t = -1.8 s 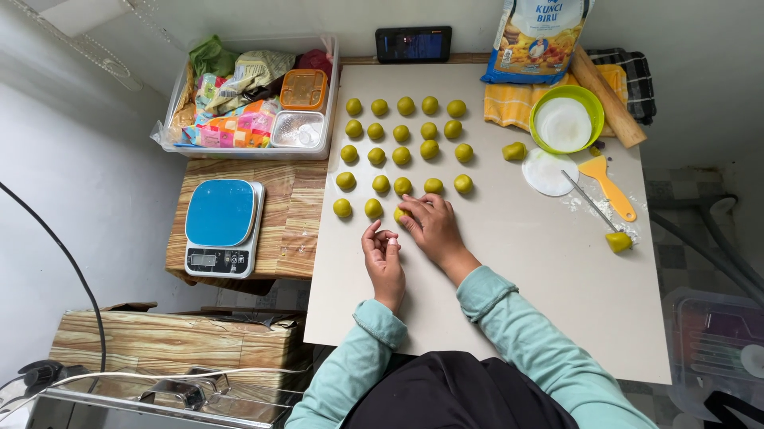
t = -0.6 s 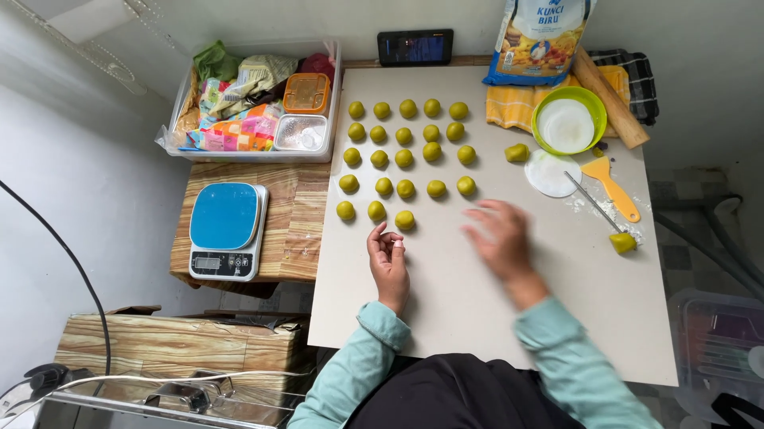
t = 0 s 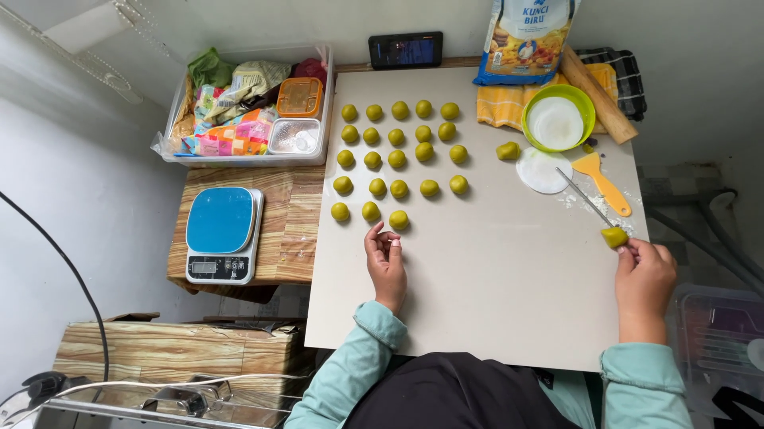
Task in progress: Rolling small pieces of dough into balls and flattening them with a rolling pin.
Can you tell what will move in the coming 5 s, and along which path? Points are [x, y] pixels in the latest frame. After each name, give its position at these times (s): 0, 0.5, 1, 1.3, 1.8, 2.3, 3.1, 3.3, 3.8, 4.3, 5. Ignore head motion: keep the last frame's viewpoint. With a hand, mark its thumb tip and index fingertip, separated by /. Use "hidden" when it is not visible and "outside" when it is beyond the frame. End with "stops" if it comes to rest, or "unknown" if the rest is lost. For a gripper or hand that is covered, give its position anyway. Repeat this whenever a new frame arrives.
green dough piece: [615, 237] [615, 236] [631, 236] [628, 244] [599, 253] [483, 245] [462, 220] [463, 217] [467, 224] [466, 234] [469, 236]
lumpy green dough piece: [509, 151] [509, 151] [509, 151] [509, 151] [509, 151] [509, 151] [506, 150] [506, 150] [480, 231] [475, 240] [490, 242]
left hand: [394, 242]/[383, 225] [393, 243]/[382, 225] [394, 243]/[384, 225] [398, 242]/[386, 226] [456, 266]/[454, 244] [487, 252]/[495, 241] [454, 218]/[474, 209] [457, 215]/[472, 203] [488, 243]/[474, 213] [481, 240]/[471, 229] [478, 235]/[474, 237]
right hand: [626, 250]/[629, 241] [605, 243]/[626, 232] [624, 243]/[639, 235] [621, 249]/[634, 238] [584, 254]/[605, 248] [486, 251]/[485, 230] [511, 167]/[510, 143] [506, 154]/[510, 142] [483, 239]/[482, 222] [473, 243]/[475, 232] [483, 241]/[483, 234]

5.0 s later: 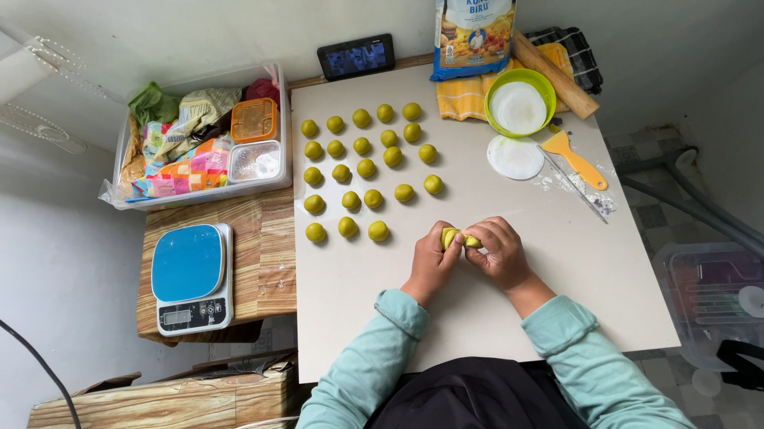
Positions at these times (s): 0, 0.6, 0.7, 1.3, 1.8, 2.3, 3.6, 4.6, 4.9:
green dough piece: [450, 238] [433, 241] [438, 250] [436, 249] [438, 250] [436, 253] [445, 249] [417, 240] [422, 240]
lumpy green dough piece: [473, 241] [504, 206] [503, 206] [510, 199] stops
left hand: [459, 235]/[456, 237] [443, 230]/[447, 234] [449, 228]/[458, 241] [431, 231]/[447, 239] [438, 229]/[442, 234] [429, 233]/[443, 239] [432, 229]/[453, 241] [440, 240]/[424, 225] [442, 228]/[440, 229]
right hand: [465, 240]/[464, 233] [508, 220]/[506, 191] [505, 220]/[504, 188] [486, 231]/[485, 193] [480, 224]/[488, 193] [476, 225]/[484, 199] [440, 262]/[444, 262] [462, 235]/[464, 230] [465, 233]/[467, 228]

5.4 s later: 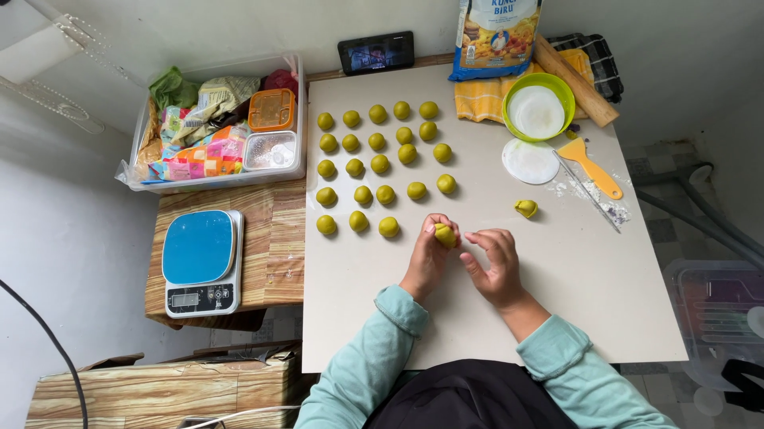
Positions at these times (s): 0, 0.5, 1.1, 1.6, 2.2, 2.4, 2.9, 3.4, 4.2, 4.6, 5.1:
green dough piece: [445, 235] [459, 241] [450, 263] [451, 256] [441, 245] [442, 243] [435, 247] [453, 239] [461, 236] [452, 240] [455, 243]
left hand: [431, 224]/[448, 223] [452, 234]/[466, 220] [440, 222]/[447, 253] [446, 227]/[456, 245] [455, 229]/[455, 237] [467, 236]/[453, 241] [447, 231]/[448, 239] [460, 239]/[446, 215] [475, 245]/[459, 222] [459, 238]/[454, 239] [464, 243]/[466, 228]
right hand: [462, 254]/[466, 236] [458, 251]/[464, 232] [444, 273]/[450, 252] [447, 265]/[471, 226] [451, 258]/[459, 242] [454, 252]/[466, 242] [458, 265]/[462, 241] [461, 249]/[462, 224] [468, 244]/[469, 240] [457, 245]/[471, 248] [467, 239]/[469, 238]

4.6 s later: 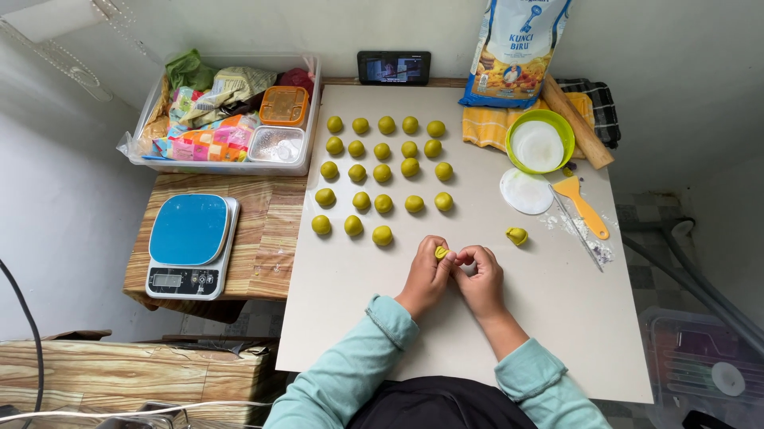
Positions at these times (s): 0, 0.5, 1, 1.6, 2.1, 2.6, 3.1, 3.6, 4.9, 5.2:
green dough piece: [443, 253] [446, 257] [441, 251] [454, 258] [451, 259] [428, 247] [428, 253] [436, 256] hidden [425, 258]
left hand: [451, 251]/[445, 252] [455, 257]/[458, 243] [441, 247]/[450, 242] [449, 248]/[458, 247] [465, 263]/[463, 250] [455, 257]/[436, 242] [435, 239]/[445, 249] [458, 253]/[459, 243] [439, 234]/[438, 253] [426, 229]/[432, 252]
right hand: [447, 258]/[460, 263] [458, 254]/[460, 253] [447, 265]/[443, 252] [456, 262]/[453, 263] [464, 254]/[460, 270] [489, 247]/[482, 233] [484, 245]/[477, 235] [480, 245]/[474, 236] stops

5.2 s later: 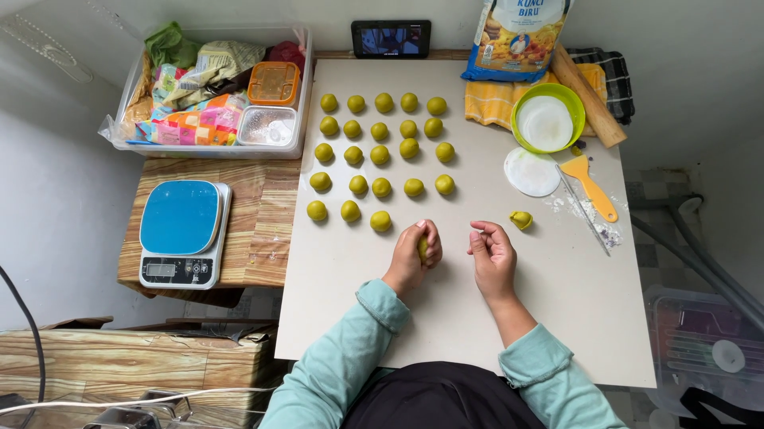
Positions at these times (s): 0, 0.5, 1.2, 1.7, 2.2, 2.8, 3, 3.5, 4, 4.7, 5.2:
green dough piece: [424, 248] [432, 249] [450, 243] [481, 251] [467, 258] [440, 248] [410, 232] [412, 246] [448, 240] [485, 267] hidden
left hand: [425, 217]/[431, 242] [443, 228]/[443, 226] [425, 230]/[442, 205] [408, 219]/[428, 200] [422, 221]/[440, 210] [445, 224]/[459, 238] [413, 216]/[421, 193] [391, 206]/[429, 225] [430, 232]/[431, 207] [416, 238]/[413, 203] [419, 220]/[429, 206]
right hand: [476, 233]/[474, 225] [475, 232]/[473, 224] [441, 245]/[443, 220] [458, 243]/[463, 247] [464, 266]/[458, 256] [443, 263]/[450, 231] [473, 244]/[498, 217] [481, 233]/[490, 211] [435, 251]/[445, 229] [466, 249]/[477, 275] [480, 317]/[483, 293]

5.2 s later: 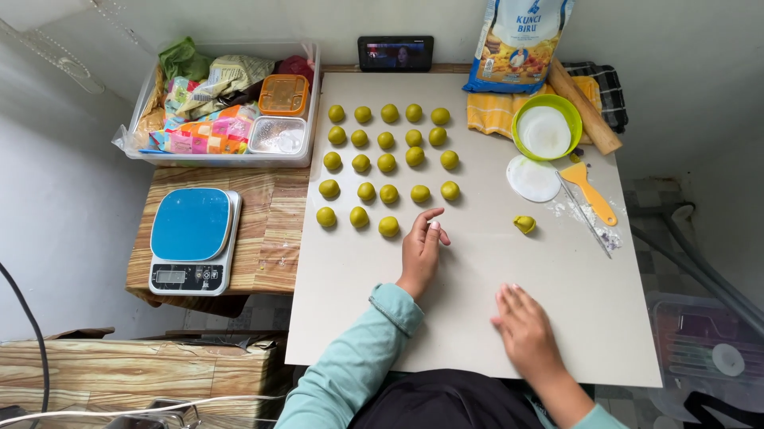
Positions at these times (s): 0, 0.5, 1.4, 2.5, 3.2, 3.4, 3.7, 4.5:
green dough piece: hidden hidden hidden hidden [500, 329] [491, 307] [474, 267] [474, 261]
left hand: [434, 224]/[442, 211] [426, 225]/[440, 215] [435, 227]/[443, 217] [443, 225]/[449, 217] [442, 225]/[451, 216] [442, 226]/[451, 217] [439, 229]/[448, 219] [480, 273]/[488, 249]
right hand: [494, 319]/[496, 296] [480, 269]/[484, 229] [491, 272]/[499, 241] [487, 340]/[480, 313] [483, 339]/[472, 313] [478, 324]/[471, 300] [454, 220]/[483, 184] [483, 265]/[469, 260]

